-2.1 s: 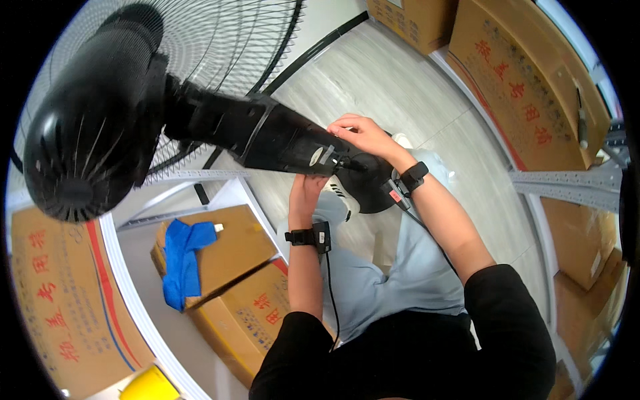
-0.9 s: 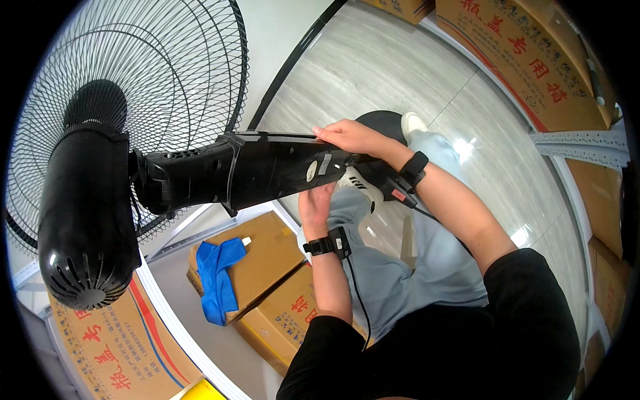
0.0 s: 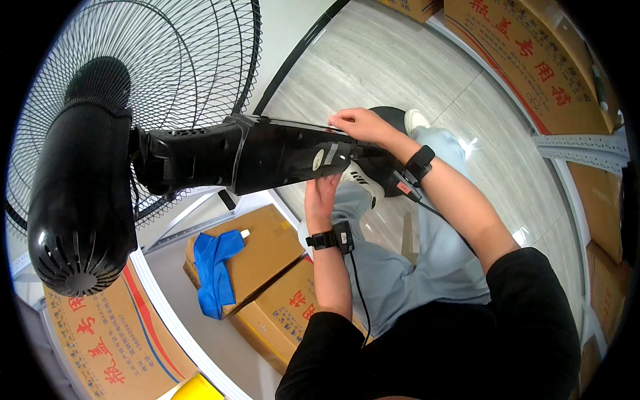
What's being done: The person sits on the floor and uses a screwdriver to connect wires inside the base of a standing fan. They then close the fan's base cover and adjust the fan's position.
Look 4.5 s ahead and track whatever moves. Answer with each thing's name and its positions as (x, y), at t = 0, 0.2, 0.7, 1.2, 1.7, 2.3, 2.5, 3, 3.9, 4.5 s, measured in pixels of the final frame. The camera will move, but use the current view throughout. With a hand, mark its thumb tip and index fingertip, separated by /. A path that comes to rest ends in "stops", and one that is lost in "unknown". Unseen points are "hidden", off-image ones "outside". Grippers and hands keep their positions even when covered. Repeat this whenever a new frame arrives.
black standing fan: (225, 155) (226, 152) (237, 123) (307, 67) (331, 42) (288, 72) (286, 74) (285, 71) (265, 107) (275, 115)
left hand: (307, 166)/(321, 151) (307, 168)/(320, 151) (311, 163)/(324, 147) (323, 159)/(333, 143) (324, 154)/(336, 138) (321, 154)/(335, 137) (321, 153)/(335, 137) (319, 154)/(331, 140) (297, 163)/(249, 148) (298, 153)/(245, 150)
right hand: (330, 122)/(333, 128) (328, 124)/(327, 131) (331, 116)/(331, 131) (344, 109)/(350, 124) (355, 103)/(356, 109) (300, 70)/(276, 67) (289, 91)/(272, 64) (294, 84)/(273, 52) (292, 88)/(274, 55) (297, 105)/(281, 67)

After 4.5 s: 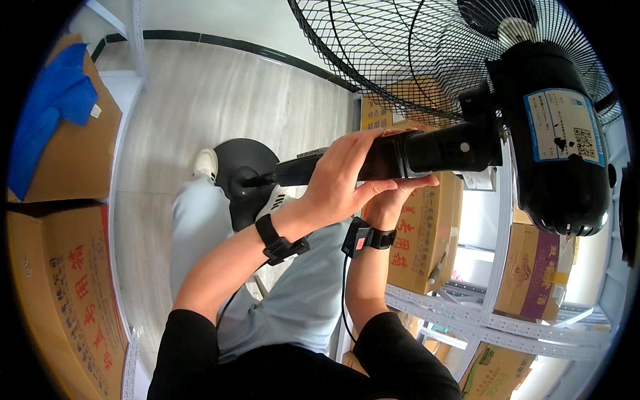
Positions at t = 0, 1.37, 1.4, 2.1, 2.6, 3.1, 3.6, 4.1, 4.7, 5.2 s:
black standing fan: (410, 155) (413, 135) (414, 135) (415, 133) (416, 139) (419, 139) (429, 145) (423, 143) (400, 136) (387, 129)
left hand: (391, 183)/(382, 130) (307, 185)/(294, 160) (307, 185)/(293, 160) (309, 184)/(293, 156) (309, 186)/(294, 159) (302, 185)/(289, 155) (307, 185)/(294, 157) (308, 184)/(292, 154) (334, 182)/(319, 138) (361, 173)/(345, 127)
right hand: (438, 185)/(408, 129) (336, 173)/(328, 148) (318, 168)/(320, 151) (339, 167)/(328, 167) (339, 177)/(327, 148) (342, 177)/(325, 147) (339, 166)/(323, 149) (340, 179)/(321, 148) (412, 178)/(387, 123) (393, 165)/(372, 118)

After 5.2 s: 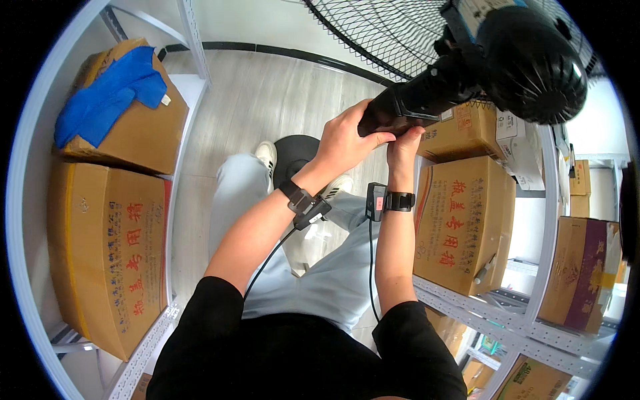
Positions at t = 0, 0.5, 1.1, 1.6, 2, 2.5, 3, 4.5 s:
black standing fan: (412, 103) (395, 96) (378, 92) (367, 80) (383, 89) (372, 86) (383, 86) (374, 92)
gray-handled screwdriver: (484, 269) (484, 269) (484, 269) (484, 269) (484, 269) (484, 269) (488, 268) (391, 134)
left hand: (392, 139)/(375, 102) (393, 122)/(381, 88) (367, 125)/(362, 94) (358, 116)/(354, 92) (372, 116)/(370, 89) (366, 111)/(361, 87) (378, 118)/(369, 88) (376, 121)/(366, 98)
right hand: (421, 133)/(405, 99) (403, 114)/(388, 95) (404, 103)/(382, 86) (386, 89)/(374, 82) (408, 106)/(392, 90) (485, 245)/(488, 244) (480, 266)/(484, 271) (377, 124)/(368, 115)

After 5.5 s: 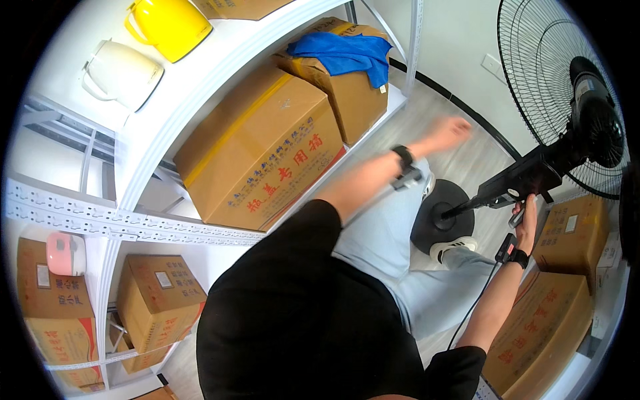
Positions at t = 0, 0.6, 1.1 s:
left hand: (468, 137)/(468, 129) (288, 96)/(269, 99) (283, 99)/(280, 103)

